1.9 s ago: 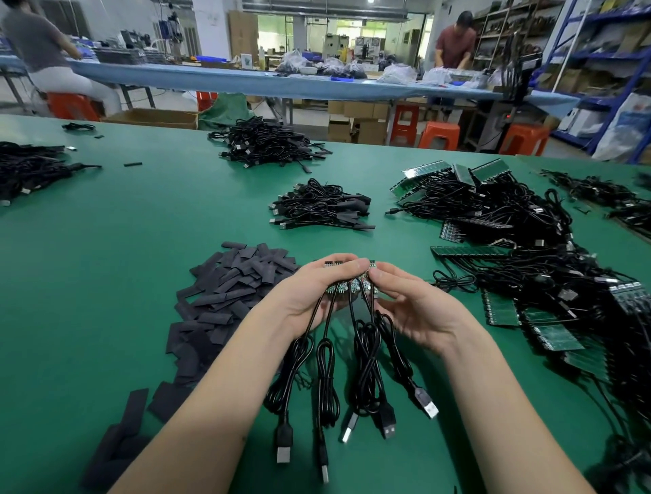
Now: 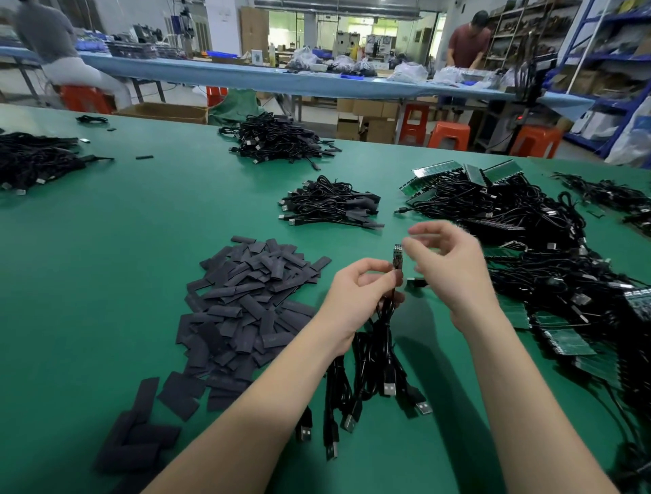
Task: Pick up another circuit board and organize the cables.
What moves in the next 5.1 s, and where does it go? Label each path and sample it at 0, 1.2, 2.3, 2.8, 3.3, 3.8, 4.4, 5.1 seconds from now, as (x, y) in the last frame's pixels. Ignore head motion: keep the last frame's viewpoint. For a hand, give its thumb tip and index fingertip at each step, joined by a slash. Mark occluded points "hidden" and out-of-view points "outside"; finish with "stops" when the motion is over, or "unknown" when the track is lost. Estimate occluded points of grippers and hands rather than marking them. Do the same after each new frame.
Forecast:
black USB cable with small board: (386, 324) (387, 326) (375, 322) (367, 325) (367, 328) (373, 329) (382, 332) (380, 335)
dark gray foam sleeve: hidden (343, 217) (415, 234) (416, 244) (425, 254) (420, 260) (427, 261) (420, 269)
left hand: (400, 276)/(395, 273) (386, 283)/(384, 275) (395, 262)/(398, 273) (394, 269)/(401, 281) (399, 275)/(403, 283) (408, 271)/(416, 285) (409, 287)/(408, 285) (410, 292)/(405, 290)
right hand: (407, 240)/(407, 233) (341, 234)/(345, 233) (414, 230)/(408, 229) (414, 241)/(405, 242) (424, 260)/(415, 249) (417, 263)/(408, 261) (424, 259)/(418, 263) (413, 273)/(410, 280)

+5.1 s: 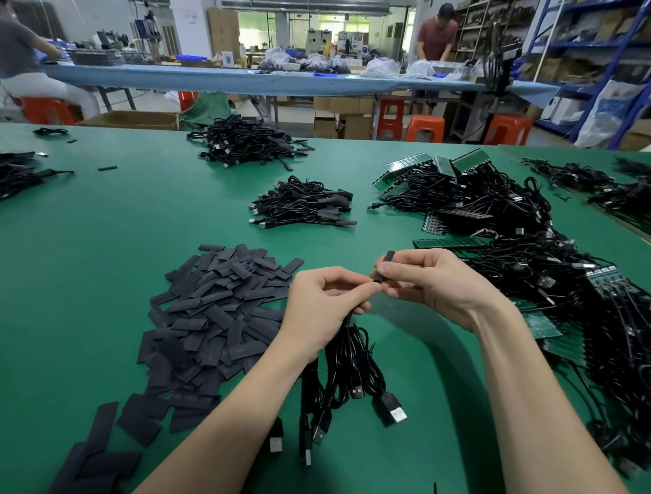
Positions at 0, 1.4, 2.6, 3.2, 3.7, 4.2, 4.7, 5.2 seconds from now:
circuit board strip with black USB cables: (338, 373) (337, 369) (337, 370) (325, 366) (325, 366) (325, 366) (325, 366) (327, 354)
black USB cable with small board: (351, 334) (343, 323) (348, 314) (356, 268) (330, 197) (319, 195) hidden hidden
dark gray foam sleeve: (384, 265) (366, 257) (375, 250) (388, 236) (371, 199) hidden hidden hidden
left hand: (378, 288)/(373, 286) (362, 272)/(360, 275) (373, 274)/(360, 266) (356, 276)/(349, 271) (318, 202)/(325, 196) (313, 203)/(317, 200) (332, 248)/(337, 263) (345, 254)/(332, 254)
right hand: (378, 269)/(376, 276) (364, 250)/(363, 242) (375, 238)/(377, 224) (416, 237)/(395, 238) (383, 250)/(361, 262) (373, 252)/(357, 266) (344, 263)/(336, 272) (337, 293)/(343, 272)

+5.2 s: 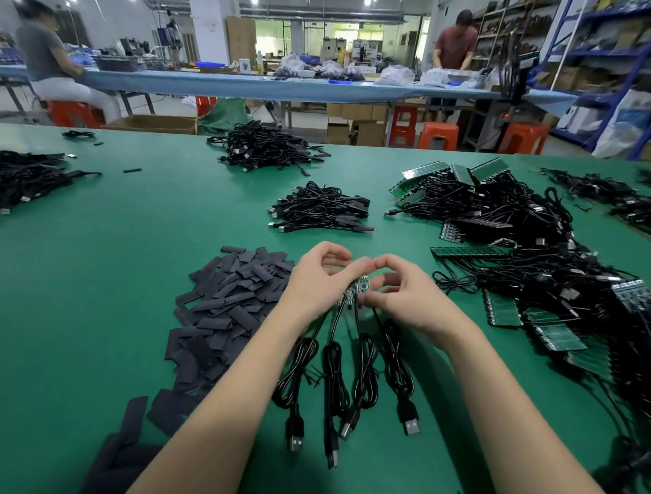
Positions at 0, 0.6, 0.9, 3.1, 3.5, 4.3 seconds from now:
circuit board strip with black USB cables: (346, 359) (353, 342) (354, 342) (348, 353) (345, 356) (345, 361)
black USB cable with small board: (396, 359) (400, 342) (399, 342) (404, 338) (384, 326) (384, 336)
dark gray foam sleeve: hidden hidden hidden (344, 225) (417, 228) (405, 241)
left hand: (366, 259)/(353, 260) (372, 263)/(380, 258) (376, 263)/(389, 260) (373, 264)/(373, 261) (369, 262)/(371, 258) (378, 272)/(376, 270)
right hand: (358, 298)/(363, 277) (376, 269)/(373, 260) (378, 271)/(373, 261) (344, 242)/(349, 240) (400, 236)/(400, 226) (397, 249)/(390, 238)

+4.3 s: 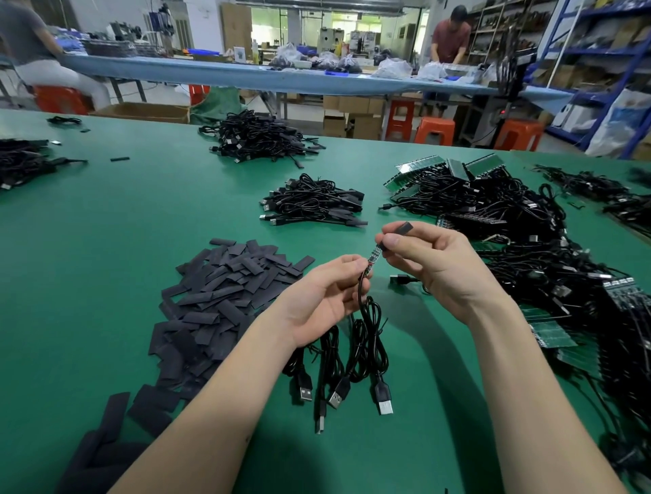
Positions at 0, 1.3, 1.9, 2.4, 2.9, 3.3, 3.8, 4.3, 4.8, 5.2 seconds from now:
black USB cable with small board: (374, 331) (379, 332) (374, 333) (371, 333) (373, 333) (370, 320) (371, 311) stops
dark gray foam sleeve: (397, 234) (405, 249) (398, 250) (393, 255) (393, 258) (379, 244) stops
left hand: (369, 267)/(367, 264) (384, 283)/(375, 268) (382, 277)/(375, 269) (380, 281)/(373, 265) (376, 278)/(371, 265) (371, 268)/(365, 259) (369, 262)/(354, 251) (376, 266)/(356, 255) stops
right hand: (388, 243)/(382, 232) (399, 256)/(390, 253) (393, 257)/(385, 250) (388, 265)/(379, 256) (385, 266)/(375, 258) (383, 240)/(375, 220) (386, 237)/(379, 225) (382, 239)/(373, 223) (387, 236)/(383, 223) (382, 240)/(378, 223)

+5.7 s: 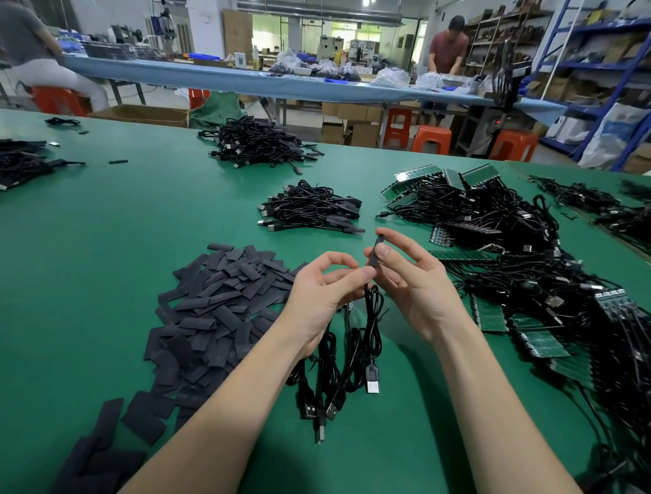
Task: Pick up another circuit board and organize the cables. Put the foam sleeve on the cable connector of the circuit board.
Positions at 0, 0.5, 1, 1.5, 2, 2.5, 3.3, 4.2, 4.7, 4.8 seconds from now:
circuit board strip with black USB cables: (329, 367) (328, 366) (326, 366) (322, 355) (322, 355) (326, 356) (335, 352) (334, 364) stops
black USB cable with small board: (372, 322) (373, 323) (377, 293) (336, 205) hidden hidden hidden hidden hidden hidden
dark gray foam sleeve: (376, 252) (377, 251) (391, 243) (370, 210) hidden hidden hidden hidden hidden hidden
left hand: (373, 274)/(357, 265) (376, 276)/(359, 266) (399, 298)/(385, 286) (326, 216)/(330, 204) (316, 234)/(303, 228) (352, 261)/(349, 271) (366, 266)/(366, 263) (365, 292)/(370, 285) (346, 293)/(365, 287) (352, 293)/(367, 288)
right hand: (379, 250)/(375, 231) (379, 247)/(375, 228) (396, 235)/(396, 223) (376, 263)/(374, 265) (371, 268)/(365, 274) (341, 298)/(350, 284) (369, 273)/(361, 267) (325, 254)/(315, 256) (306, 273)/(299, 269) (307, 267)/(306, 262)

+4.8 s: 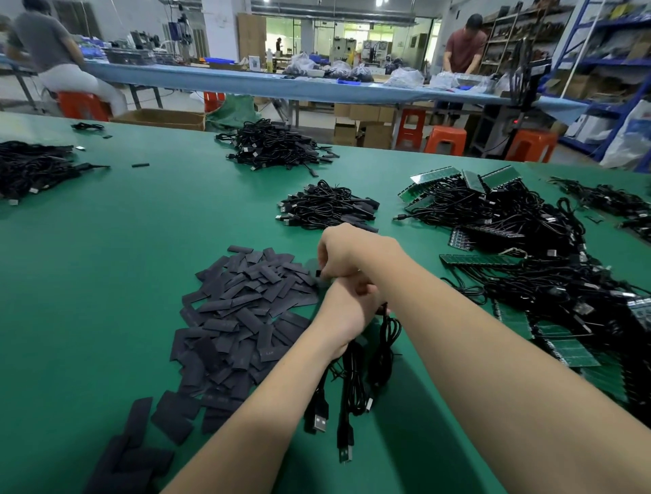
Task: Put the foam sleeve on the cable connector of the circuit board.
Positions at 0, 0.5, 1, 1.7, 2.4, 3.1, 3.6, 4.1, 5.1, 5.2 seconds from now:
dark gray foam sleeve: (318, 273) (416, 230) (419, 250) (429, 262) (430, 270) (410, 269) stops
left hand: (373, 298)/(388, 293) (378, 277)/(390, 273) (390, 283)/(395, 274) (396, 292)/(408, 285) (399, 297)/(407, 286) (392, 286)/(388, 281) (392, 289)/(384, 283) (396, 289)/(394, 282) stops
right hand: (327, 270)/(325, 266) (402, 237)/(413, 230) (414, 249)/(413, 245) (427, 260)/(421, 257) (429, 269)/(423, 264) (408, 271)/(400, 264) (405, 276)/(393, 269) (408, 270)/(404, 265) (401, 281)/(393, 279) (403, 275)/(397, 275)

